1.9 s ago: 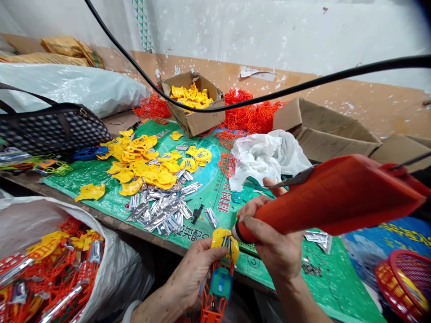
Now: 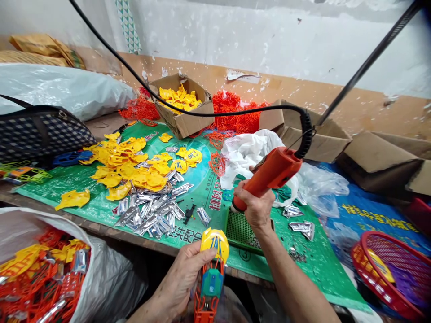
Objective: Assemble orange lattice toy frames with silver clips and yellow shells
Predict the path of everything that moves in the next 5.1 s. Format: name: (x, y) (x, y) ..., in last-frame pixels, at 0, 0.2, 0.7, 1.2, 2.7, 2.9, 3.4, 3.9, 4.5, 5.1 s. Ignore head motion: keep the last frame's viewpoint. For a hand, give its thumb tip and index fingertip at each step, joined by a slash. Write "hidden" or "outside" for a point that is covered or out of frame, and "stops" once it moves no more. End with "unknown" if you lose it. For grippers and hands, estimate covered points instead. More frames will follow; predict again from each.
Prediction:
red corded electric screwdriver: (267, 177) (267, 177) (265, 176) (305, 209) (296, 243) (296, 244) (301, 181) (276, 176) (271, 178) (275, 175)
orange toy with yellow shell: (211, 274) (211, 275) (205, 292) (205, 298) (206, 297) (206, 297) (212, 296) (214, 293) stops
left hand: (221, 249)/(222, 256) (219, 250)/(222, 256) (211, 262)/(216, 268) (214, 264)/(216, 273) (213, 266)/(215, 274) (212, 265)/(214, 273) (212, 266)/(217, 273) (213, 267)/(214, 281) (212, 264)/(212, 281) (212, 267)/(217, 276)
right hand: (235, 188)/(240, 188) (235, 189)/(239, 189) (234, 190)/(239, 189) (242, 238)/(252, 205) (223, 260)/(231, 243) (224, 259)/(235, 238) (252, 196)/(256, 197) (241, 189)/(245, 188) (240, 189)/(245, 188) (242, 187)/(248, 186)

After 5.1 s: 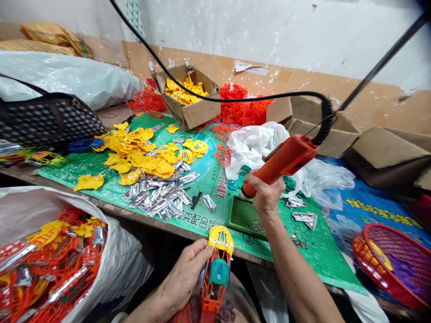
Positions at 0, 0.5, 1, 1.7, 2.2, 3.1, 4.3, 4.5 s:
red corded electric screwdriver: (281, 163) (304, 193) (297, 201) (295, 205) stops
left hand: (217, 246)/(222, 255) (218, 247)/(221, 253) (217, 247)/(218, 256) (217, 248)/(217, 256) (215, 238)/(213, 255) stops
right hand: (248, 175)/(253, 174) (241, 217)/(257, 181) (232, 225)/(248, 190) (235, 227)/(252, 187) (232, 228)/(248, 189) (233, 231)/(247, 190) (227, 228)/(242, 193) (226, 229)/(240, 197)

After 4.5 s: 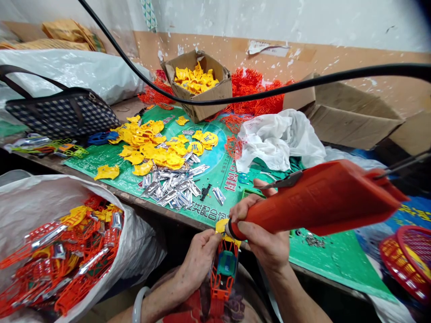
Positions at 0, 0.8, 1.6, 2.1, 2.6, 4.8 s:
orange toy with yellow shell: (225, 260) hidden (226, 259) (222, 261) (124, 196) hidden
right hand: (237, 221)/(253, 189) (229, 223)/(234, 212) (244, 214)/(254, 191) (247, 224)/(254, 216) (97, 170)/(133, 149) unknown

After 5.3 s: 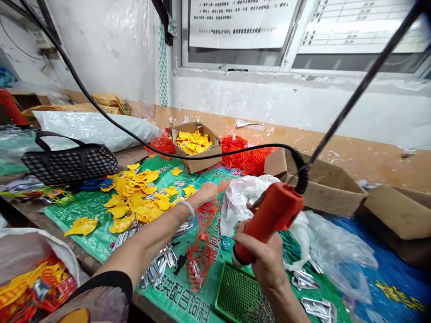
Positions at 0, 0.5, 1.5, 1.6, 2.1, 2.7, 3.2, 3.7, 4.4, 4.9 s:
red corded electric screwdriver: (268, 220) (273, 204) stops
orange lattice frame: (220, 189) (189, 229) (203, 251) (201, 259) (201, 284) (198, 270) (204, 273) (204, 270) (204, 273) (206, 277)
teal plastic insert: hidden hidden (225, 248) (216, 258) (209, 265) (219, 276) (210, 275) (210, 273) (211, 277) (214, 282)
left hand: (224, 193)/(223, 188) (192, 230)/(194, 243) (201, 260)/(206, 252) (201, 267)/(207, 257) (207, 265)/(212, 256) (204, 260)/(208, 250) (204, 260)/(209, 253) (205, 262)/(209, 254) (206, 266)/(209, 258) (206, 269)/(208, 264)
right hand: (236, 234)/(241, 233) (247, 241)/(287, 225) (224, 244)/(223, 243) (219, 250)/(219, 246) (209, 273)/(207, 254) (213, 287)/(216, 264) (208, 283)/(208, 257) (205, 282)/(207, 257) (205, 284)/(209, 260) (208, 289)/(213, 264)

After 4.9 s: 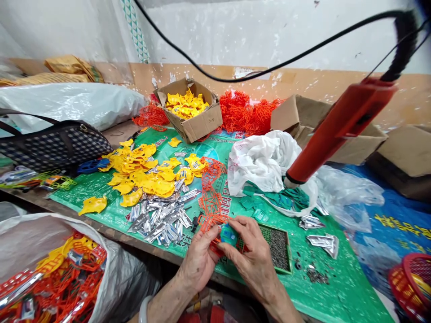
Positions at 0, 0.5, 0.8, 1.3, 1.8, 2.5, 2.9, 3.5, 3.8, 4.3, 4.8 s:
red corded electric screwdriver: (337, 130) (337, 130) (337, 130) (337, 130) (337, 130) (337, 130) (337, 130) (337, 130) (337, 130) (337, 130) (311, 139)
orange lattice frame: (221, 232) (221, 234) (220, 235) (221, 236) (220, 239) (221, 242) (217, 247) (214, 247) (213, 247) (223, 269) (221, 271)
teal plastic insert: (228, 235) (228, 237) (227, 238) (226, 239) (226, 245) (225, 245) (222, 251) (222, 250) (219, 251) (225, 266) (224, 267)
left hand: (219, 226)/(221, 221) (223, 229)/(225, 224) (222, 230)/(224, 225) (219, 230)/(222, 226) (226, 237)/(225, 225) (223, 242)/(224, 229) (220, 245)/(222, 234) (228, 254)/(223, 237) (227, 253)/(220, 236) (231, 269)/(229, 255) (229, 269)/(231, 257)
right hand: (224, 241)/(226, 222) (223, 242)/(225, 224) (222, 245)/(224, 226) (221, 245)/(224, 227) (223, 251)/(226, 231) (227, 256)/(231, 241) (224, 263)/(229, 246) (217, 266)/(225, 246) (215, 268)/(222, 251) (315, 192)/(360, 159) (266, 171)/(275, 153)

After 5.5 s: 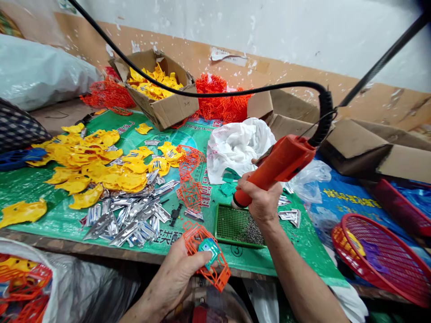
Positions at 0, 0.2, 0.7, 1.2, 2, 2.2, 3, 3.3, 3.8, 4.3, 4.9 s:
red corded electric screwdriver: (275, 169) (274, 169) (274, 170) (295, 167) (297, 214) (297, 212) (320, 180) (283, 169) (270, 170) (270, 171) (291, 167)
orange lattice frame: (207, 256) (207, 256) (208, 256) (207, 257) (206, 256) (206, 257) (204, 256) (205, 252) (204, 254) (204, 252) (201, 247)
teal plastic insert: (209, 252) (209, 251) (209, 250) (211, 254) (210, 253) (210, 253) (207, 251) (207, 248) (206, 250) (206, 248) (203, 243)
left hand: (214, 252)/(211, 245) (213, 252)/(212, 243) (214, 250)/(212, 240) (216, 256)/(216, 244) (218, 259)/(216, 247) (219, 260)/(217, 244) (212, 253)/(212, 242) (211, 252)/(211, 240) (212, 251)/(209, 239) (210, 250)/(210, 237) (205, 243)/(204, 231)
right hand: (240, 181)/(245, 183) (239, 181)/(244, 181) (239, 183)/(243, 184) (251, 182)/(256, 181) (242, 235)/(261, 192) (239, 235)/(258, 191) (251, 200)/(261, 182) (243, 182)/(246, 182) (235, 182)/(240, 182) (236, 182)/(239, 181) (247, 182)/(252, 180)

